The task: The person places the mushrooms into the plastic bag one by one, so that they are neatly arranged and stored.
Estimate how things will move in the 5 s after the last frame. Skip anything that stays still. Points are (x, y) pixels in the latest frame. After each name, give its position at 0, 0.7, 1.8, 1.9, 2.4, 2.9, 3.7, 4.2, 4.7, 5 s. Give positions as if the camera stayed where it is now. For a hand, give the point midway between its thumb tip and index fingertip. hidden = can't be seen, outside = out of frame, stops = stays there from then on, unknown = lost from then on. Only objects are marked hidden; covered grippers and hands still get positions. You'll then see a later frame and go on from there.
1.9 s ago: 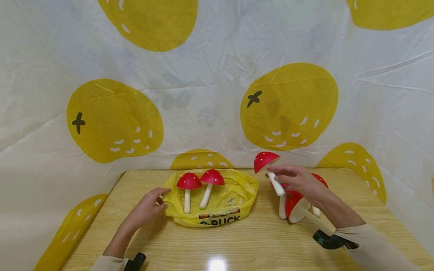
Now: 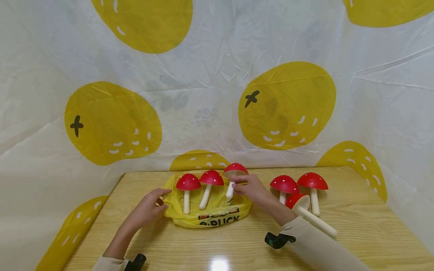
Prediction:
red-capped toy mushroom: (235, 176) (233, 180) (232, 185) stops
right hand: (236, 184) (235, 190) (235, 200) (235, 201) (234, 202) (240, 202) (273, 202) (291, 204) (305, 206) (312, 207)

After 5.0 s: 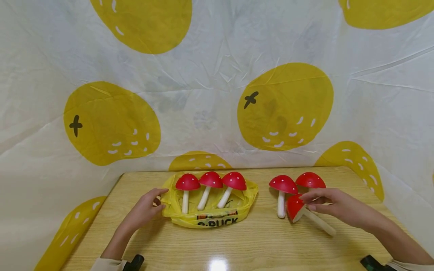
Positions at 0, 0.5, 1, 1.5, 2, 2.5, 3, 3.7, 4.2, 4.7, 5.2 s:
red-capped toy mushroom: (303, 212) (303, 212) (303, 211) (303, 211) (302, 213) (305, 213) (305, 215) (301, 210) (288, 201) (275, 193) (263, 188)
right hand: (311, 206) (317, 211) (316, 221) (315, 223) (314, 222) (317, 221) (319, 219) (314, 214) (305, 207) (289, 201) (276, 195)

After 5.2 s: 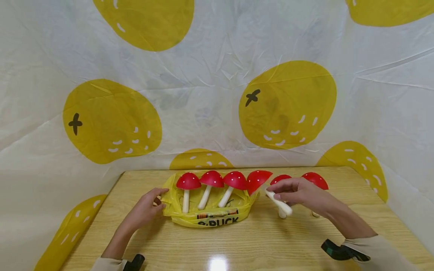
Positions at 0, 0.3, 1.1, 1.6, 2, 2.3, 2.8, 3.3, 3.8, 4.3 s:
red-capped toy mushroom: (264, 188) (256, 185) (230, 179) (211, 177) (201, 179) (193, 181) (185, 184) (186, 186) (188, 189) (190, 189)
right hand: (278, 195) (269, 192) (238, 186) (219, 185) (208, 189) (201, 192) (193, 195) (192, 199) (194, 204) (195, 205)

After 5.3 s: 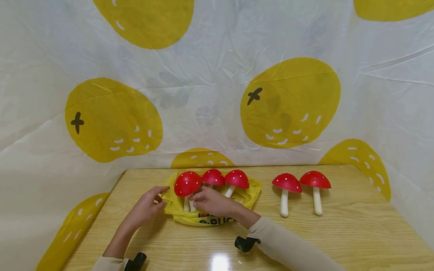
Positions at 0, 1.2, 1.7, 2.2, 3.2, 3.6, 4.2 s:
right hand: (194, 204) (200, 202) (200, 203) (196, 202) (199, 200) (199, 202) (205, 203)

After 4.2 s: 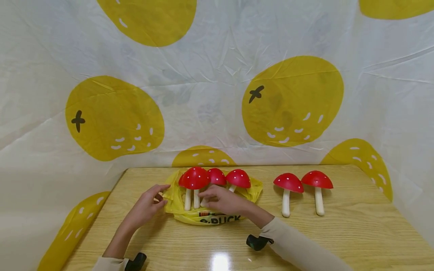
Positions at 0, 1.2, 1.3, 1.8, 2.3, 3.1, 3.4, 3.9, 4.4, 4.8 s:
right hand: (206, 202) (252, 196) (256, 196) (270, 195) (285, 199) (293, 206) (291, 207) (292, 209) (288, 204) (291, 199)

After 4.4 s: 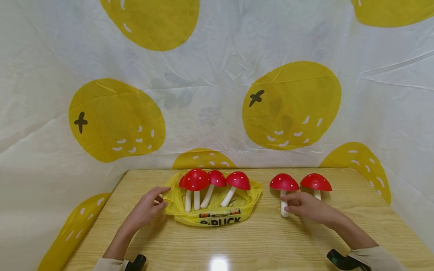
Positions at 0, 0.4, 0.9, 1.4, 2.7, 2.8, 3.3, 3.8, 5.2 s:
red-capped toy mushroom: (283, 189) (283, 186) (281, 183) (277, 178) (251, 168) (248, 168) (235, 171) (224, 175) (215, 186)
right hand: (288, 206) (290, 201) (288, 198) (283, 193) (253, 184) (250, 184) (235, 186) (222, 190) (217, 208)

